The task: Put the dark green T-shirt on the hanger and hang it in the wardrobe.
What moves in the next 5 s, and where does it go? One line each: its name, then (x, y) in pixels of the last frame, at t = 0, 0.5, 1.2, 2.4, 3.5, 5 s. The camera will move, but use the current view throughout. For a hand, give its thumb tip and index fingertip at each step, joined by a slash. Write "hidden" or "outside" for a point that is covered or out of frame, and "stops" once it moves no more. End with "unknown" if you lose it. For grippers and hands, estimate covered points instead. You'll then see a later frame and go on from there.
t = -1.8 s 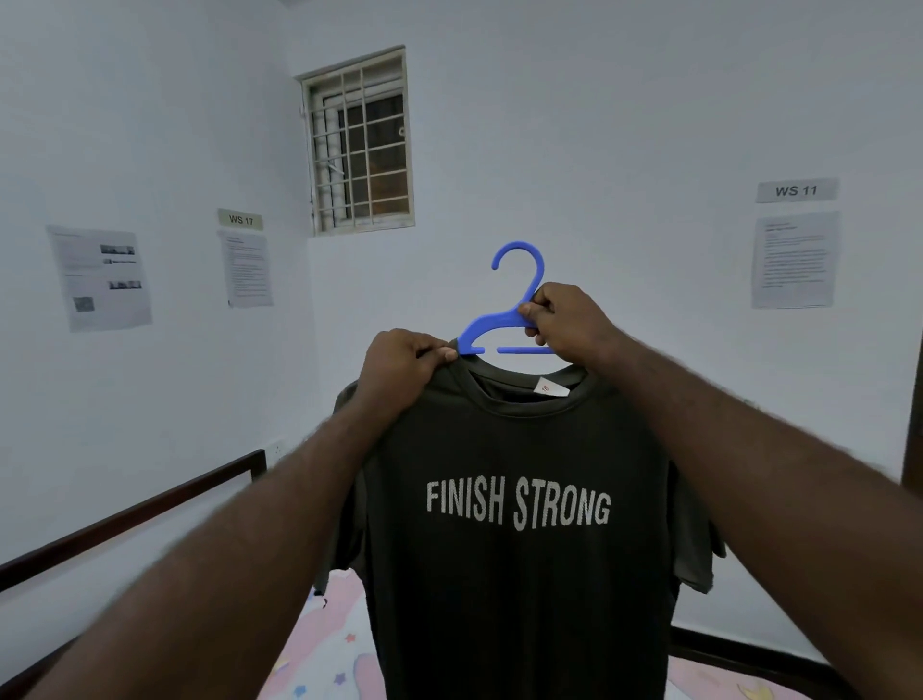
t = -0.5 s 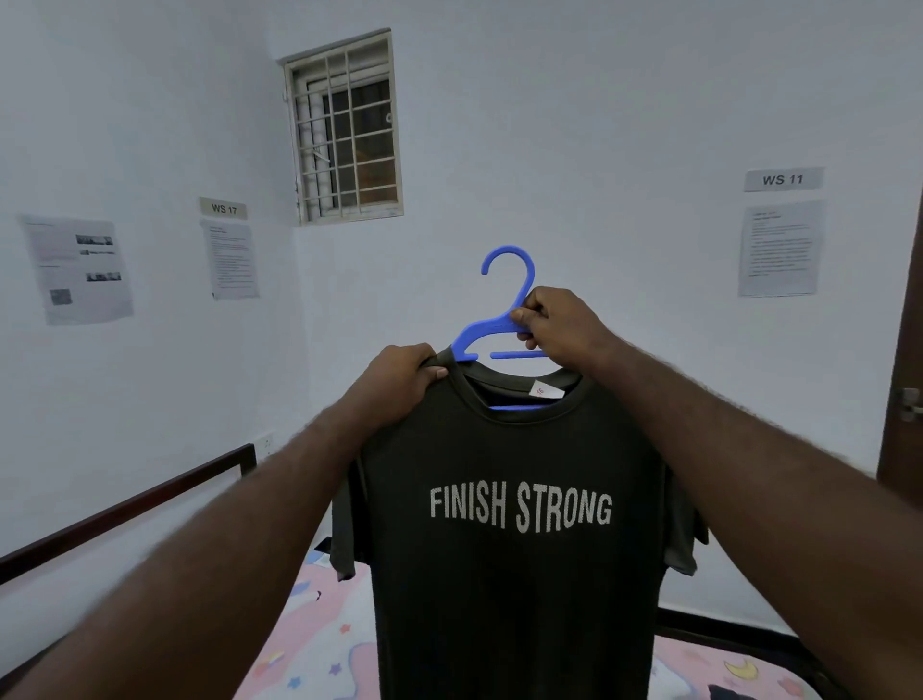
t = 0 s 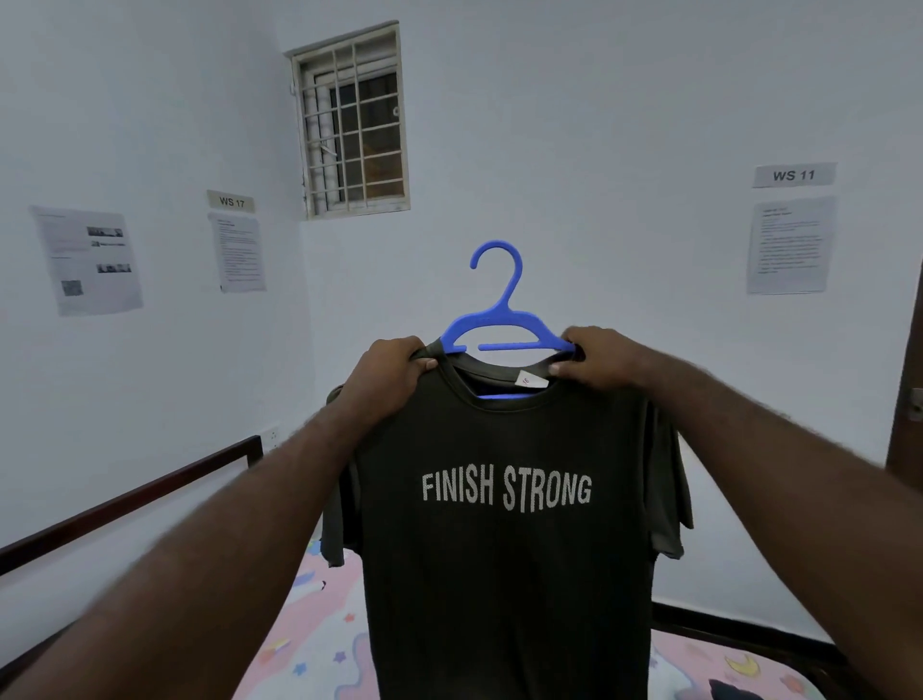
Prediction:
dark green FINISH STRONG T-shirt: (505, 522) (486, 523) (503, 535) (457, 559) (490, 551) (503, 560)
blue plastic hanger: (502, 316) (487, 318) (509, 319) (497, 362) (486, 343) (508, 348)
left hand: (429, 355)/(419, 367) (415, 358)/(408, 368) (430, 358)/(428, 365) (416, 385)/(419, 386) (386, 405)/(386, 404) (405, 390)/(411, 387)
right hand: (547, 367)/(561, 360) (569, 362)/(561, 361) (584, 354)/(580, 380) (566, 410)/(561, 430) (565, 387)/(569, 389) (594, 390)/(596, 396)

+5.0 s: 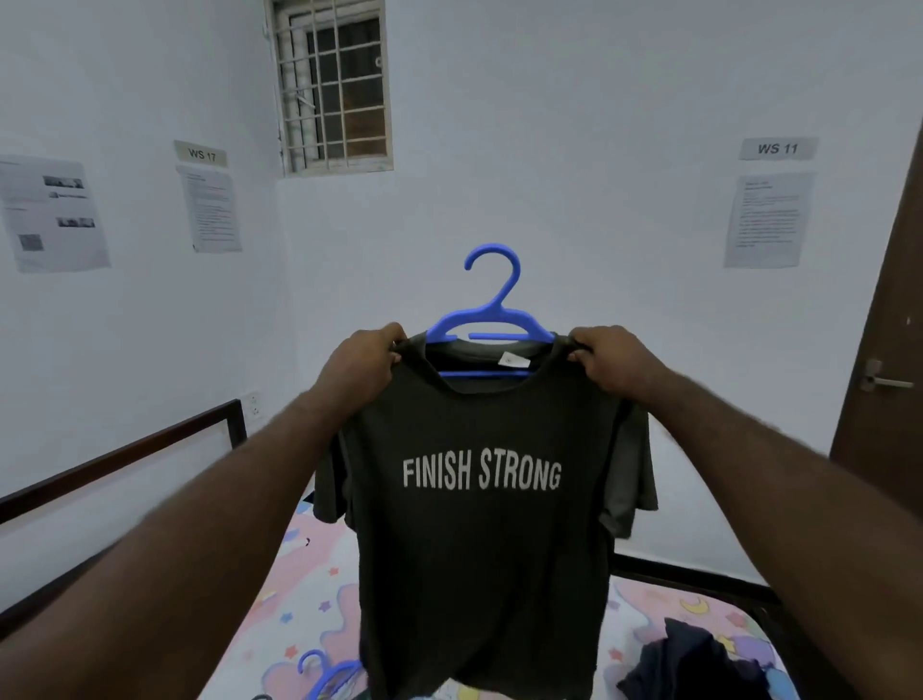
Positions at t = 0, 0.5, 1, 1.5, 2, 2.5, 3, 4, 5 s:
dark green FINISH STRONG T-shirt: (483, 512) outside outside outside outside outside outside hidden hidden
blue plastic hanger: (492, 313) outside outside outside outside (505, 646) outside hidden hidden
left hand: (390, 353)/(396, 349) outside outside outside outside outside outside unknown
right hand: (574, 355)/(576, 361) outside outside outside outside outside/(614, 682) outside unknown

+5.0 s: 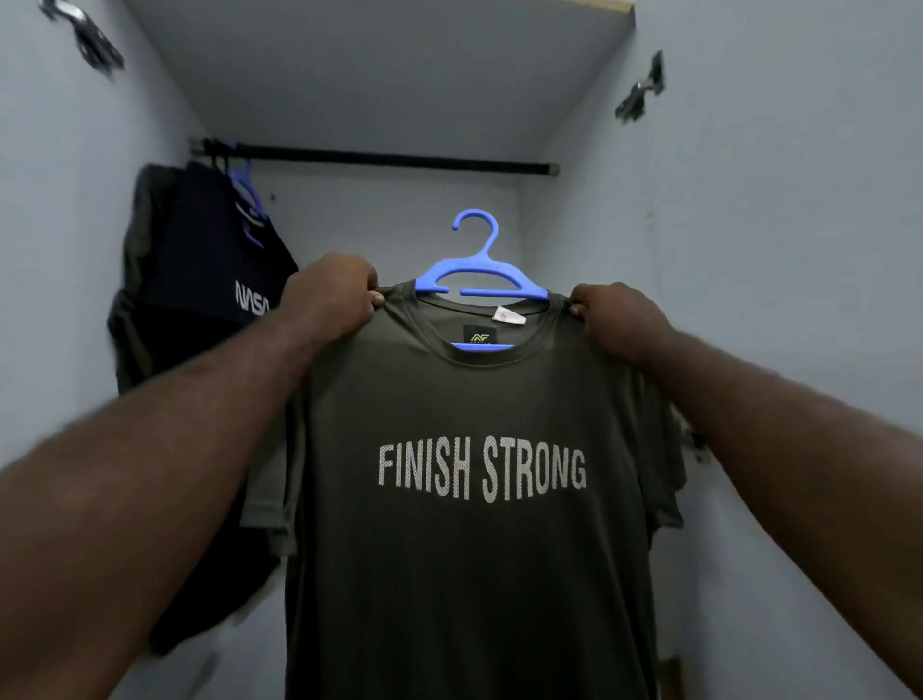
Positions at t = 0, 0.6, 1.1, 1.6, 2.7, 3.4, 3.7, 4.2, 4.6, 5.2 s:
dark green FINISH STRONG T-shirt: (473, 520) (415, 386) (364, 352) (300, 333) (241, 306) (255, 301) (244, 303) (238, 304) (251, 307) (275, 310)
blue plastic hanger: (480, 264) (413, 190) (358, 199) (312, 192) (275, 187) (279, 170) (261, 172) (262, 175) (259, 183) (270, 187)
left hand: (379, 294)/(375, 293) (333, 212)/(315, 215) (311, 197)/(288, 192) (266, 182)/(244, 169) (240, 172)/(217, 152) (209, 153)/(207, 139) (201, 156)/(201, 146) (201, 150)/(195, 145) (209, 185)/(199, 180) (240, 224)/(205, 222)
right hand: (578, 304)/(579, 311) (493, 244)/(486, 245) (423, 251)/(419, 255) (366, 254)/(362, 254) (319, 253)/(315, 251) (319, 230)/(320, 228) (303, 236)/(301, 233) (297, 239)/(299, 232) (271, 213)/(271, 210) (213, 210)/(208, 191)

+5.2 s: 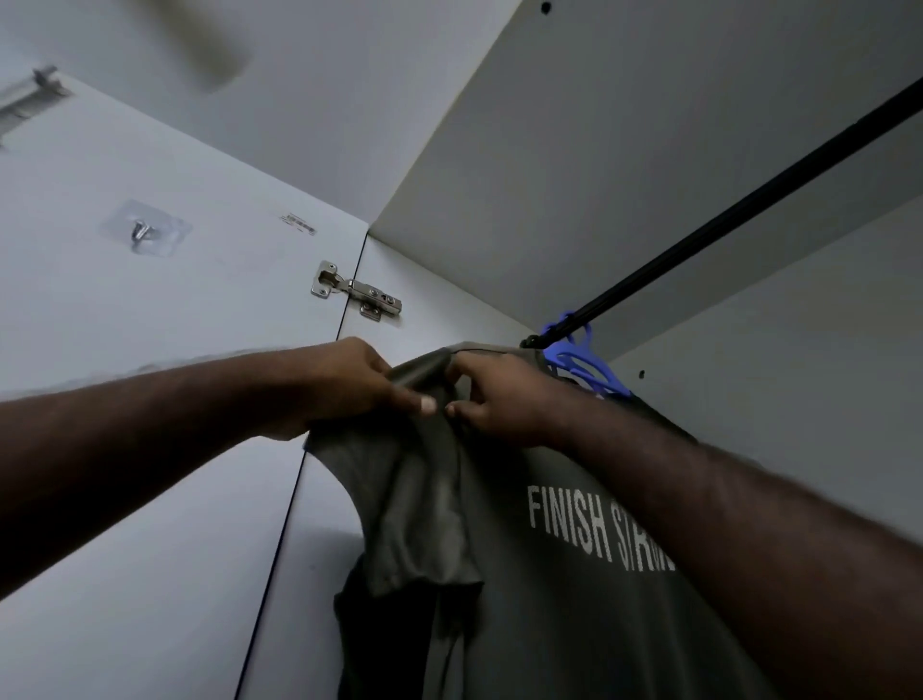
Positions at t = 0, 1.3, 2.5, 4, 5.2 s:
dark green FINISH STRONG T-shirt: (577, 563) outside outside (630, 642) (613, 598)
left hand: (441, 407)/(406, 423) (568, 617)/(509, 507) (444, 653)/(411, 640) (695, 623)/(669, 516) (705, 591)/(689, 545)
right hand: (444, 403)/(443, 383) (619, 404)/(617, 414) (585, 505)/(594, 522) (788, 520)/(813, 540) (837, 478)/(855, 499)

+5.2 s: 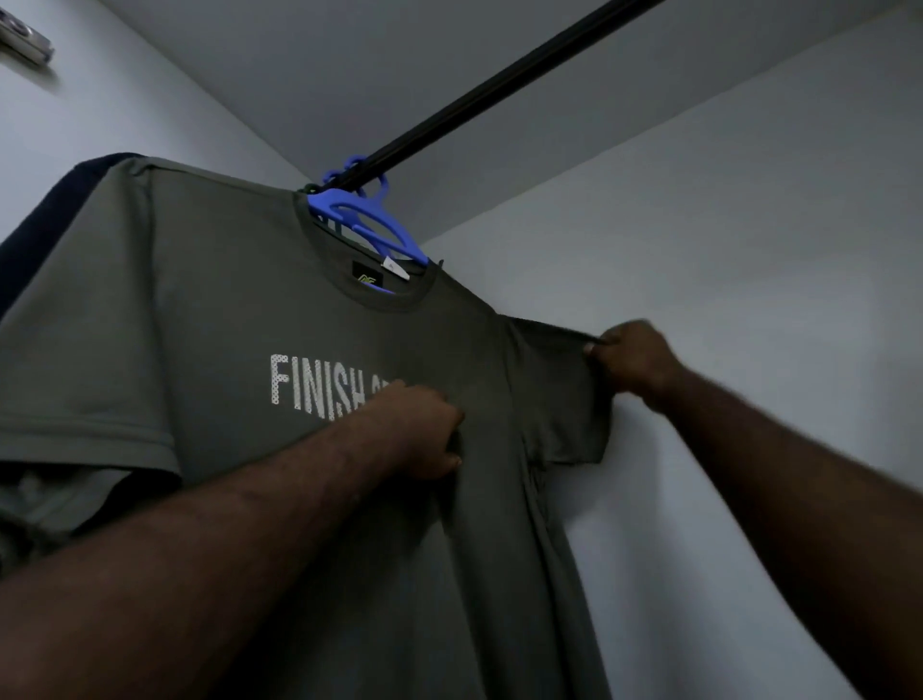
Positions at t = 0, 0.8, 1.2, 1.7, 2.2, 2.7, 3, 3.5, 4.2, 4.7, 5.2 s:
dark green FINISH STRONG T-shirt: (375, 476) (443, 489) (399, 506) (369, 565) (405, 672) outside outside outside outside outside (312, 556)
left hand: (463, 455)/(456, 416) (533, 299)/(555, 285) (463, 323)/(470, 323) (420, 431)/(418, 416) outside outside unknown
right hand: (583, 349)/(592, 366) (546, 431)/(598, 369) (554, 461)/(551, 448) (532, 513)/(545, 519) (545, 546)/(556, 546) (575, 592)/(573, 578) outside outside outside outside/(550, 659) (379, 322)/(414, 292)

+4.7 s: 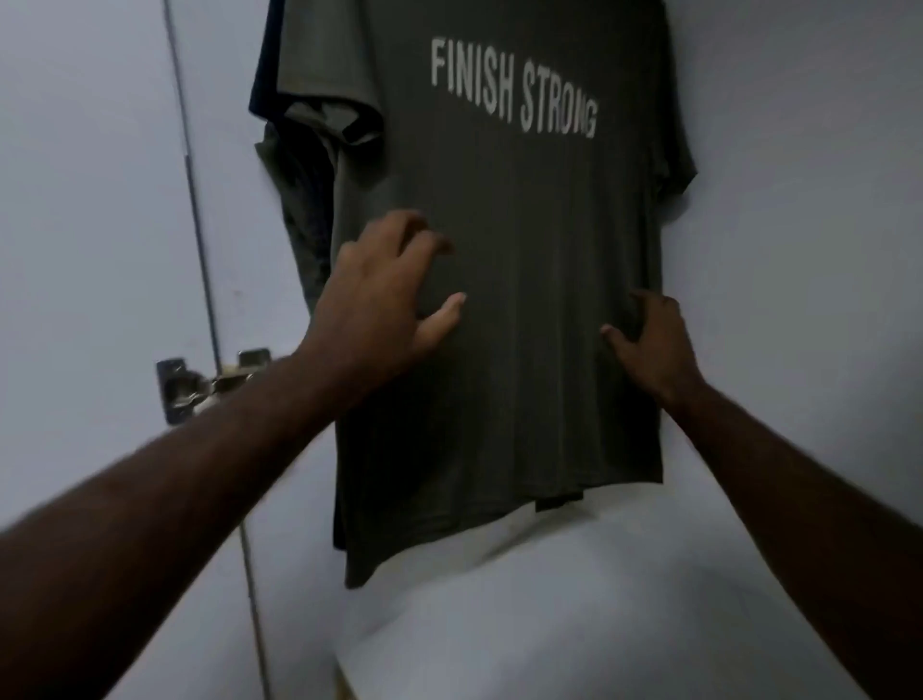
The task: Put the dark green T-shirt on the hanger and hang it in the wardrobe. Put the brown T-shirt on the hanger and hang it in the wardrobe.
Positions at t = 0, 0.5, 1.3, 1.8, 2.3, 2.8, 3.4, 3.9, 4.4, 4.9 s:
dark green FINISH STRONG T-shirt: (498, 253) (479, 192) (478, 119) (506, 137) (522, 229) (522, 229) hidden hidden hidden hidden
left hand: (462, 295)/(441, 247) (502, 90)/(496, 19) (483, 39)/outside (497, 19)/outside (617, 45)/outside (787, 341)/(796, 238) unknown
right hand: (602, 328)/(636, 296) outside outside outside outside (854, 257)/outside unknown

